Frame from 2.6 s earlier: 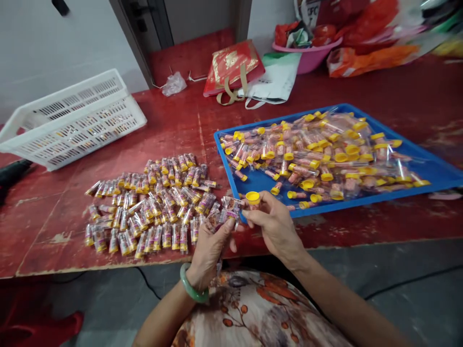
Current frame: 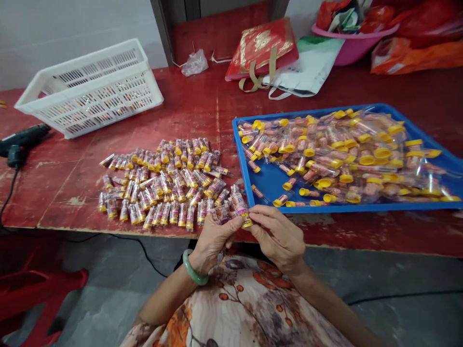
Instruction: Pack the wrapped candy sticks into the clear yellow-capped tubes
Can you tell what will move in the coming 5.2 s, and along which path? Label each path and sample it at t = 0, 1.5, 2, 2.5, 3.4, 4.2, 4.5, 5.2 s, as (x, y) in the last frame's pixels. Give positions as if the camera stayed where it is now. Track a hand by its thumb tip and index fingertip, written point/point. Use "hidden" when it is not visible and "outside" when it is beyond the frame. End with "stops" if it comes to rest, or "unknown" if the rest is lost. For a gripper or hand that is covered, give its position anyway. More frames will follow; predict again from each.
clear yellow-capped tube: (241, 207) (102, 166) (103, 161) stops
clear yellow-capped tube: hidden hidden hidden hidden (242, 189) (256, 227) (245, 224) (235, 217)
printed plastic label sleeves: (221, 214) hidden hidden hidden (231, 208) (225, 201) (222, 200) (221, 202)
left hand: (244, 215)/(235, 224) (100, 165)/(100, 168) unknown

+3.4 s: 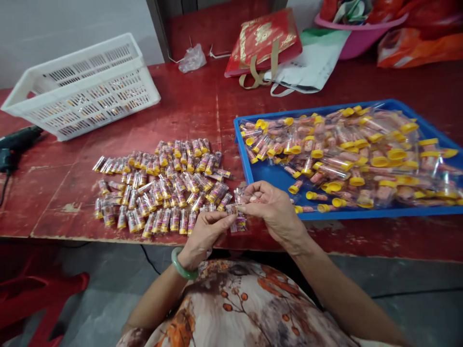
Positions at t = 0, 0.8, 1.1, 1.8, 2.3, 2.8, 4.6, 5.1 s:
clear yellow-capped tube: (248, 199) (264, 239) (252, 235) (243, 226) (243, 224) (247, 228) hidden hidden
printed plastic label sleeves: (236, 218) (230, 210) (226, 209) (225, 212) hidden hidden hidden hidden
left hand: (237, 216)/(231, 232) (238, 214)/(232, 230) (235, 215)/(230, 228) (241, 223)/(235, 232) (243, 233)/(244, 231) (264, 254)/(260, 252) unknown
right hand: (238, 206)/(246, 196) (263, 247)/(266, 242) (251, 246)/(253, 241) (244, 239)/(245, 234) (257, 246)/(249, 233) (266, 243)/(254, 234) unknown

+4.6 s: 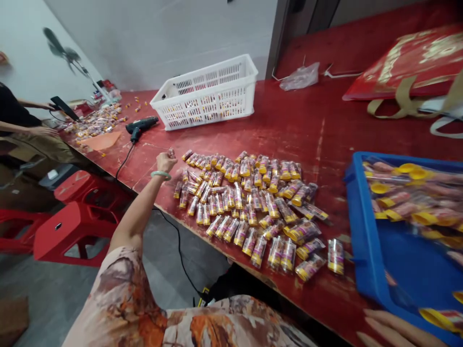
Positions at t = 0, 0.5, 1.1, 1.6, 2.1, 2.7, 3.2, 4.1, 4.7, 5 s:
printed plastic label sleeves: hidden hidden (203, 196) (333, 295) outside outside outside outside outside outside

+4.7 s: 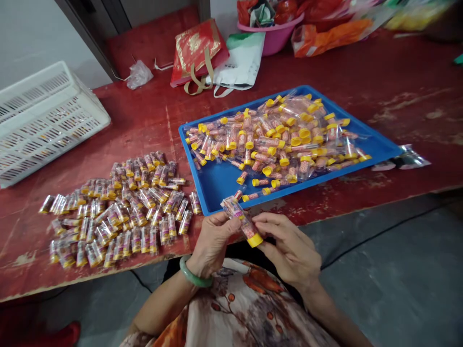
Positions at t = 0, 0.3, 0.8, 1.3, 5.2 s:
clear yellow-capped tube: (244, 223) (246, 222) (251, 218) (254, 223) hidden
printed plastic label sleeves: (235, 212) (244, 219) (249, 215) (253, 220) hidden
blue plastic tray of tubes: (276, 147) (276, 147) (276, 147) (276, 147) (253, 147)
left hand: (243, 218)/(247, 214) (254, 231)/(255, 225) (260, 228)/(260, 218) (263, 231)/(264, 224) (180, 189)/(192, 177)
right hand: (259, 239)/(255, 227) (259, 235)/(257, 229) (268, 234)/(263, 229) (274, 246)/(267, 242) (302, 173)/(313, 167)

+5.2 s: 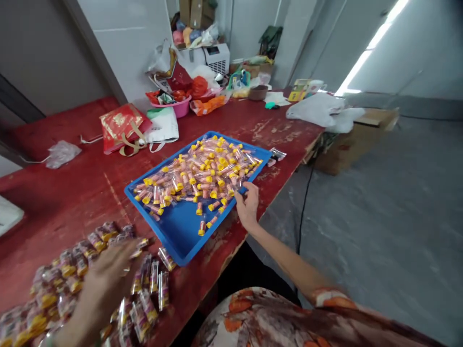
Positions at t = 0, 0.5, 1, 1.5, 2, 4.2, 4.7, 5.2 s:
blue plastic tray of tubes: (197, 185) (199, 170) stops
stack of printed label sleeves: (272, 163) (272, 163) (268, 155) (266, 175) (232, 223) hidden outside (453, 247)
left hand: (145, 254)/(153, 235) (195, 228)/(202, 211) (209, 252)/(226, 224) (251, 249)/(254, 238) (232, 223)/(237, 222) unknown
right hand: (237, 190)/(241, 183) (230, 182)/(228, 176) (264, 163)/(264, 158) (268, 181)/(267, 184) (245, 240)/(238, 230) outside outside (375, 270)/(374, 270)

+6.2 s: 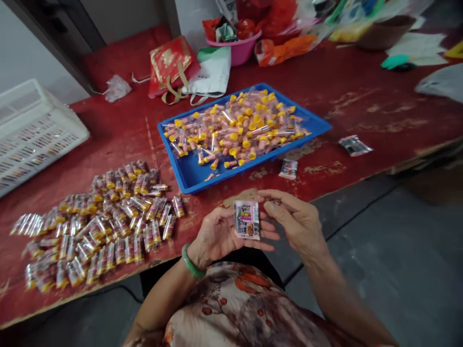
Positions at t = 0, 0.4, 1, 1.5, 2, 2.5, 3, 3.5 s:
clear yellow-capped tube: hidden hidden hidden hidden (229, 194) (210, 222) (214, 225) (217, 222)
stack of printed label sleeves: (247, 220) (227, 220) (183, 209) (190, 213) (188, 216) (179, 219) (181, 219) (185, 221)
left hand: (236, 211)/(267, 219) (233, 222)/(238, 235) (196, 201)/(201, 202) (202, 210)/(205, 210) (200, 211)/(198, 208) (190, 210)/(190, 207) (189, 210)/(189, 206) (193, 211)/(193, 213)
right hand: (266, 203)/(260, 195) (227, 214)/(223, 219) (230, 186)/(227, 184) (238, 156)/(240, 155) (233, 195)/(229, 194) (215, 228)/(207, 218) (217, 231)/(208, 215) (216, 230)/(222, 220)

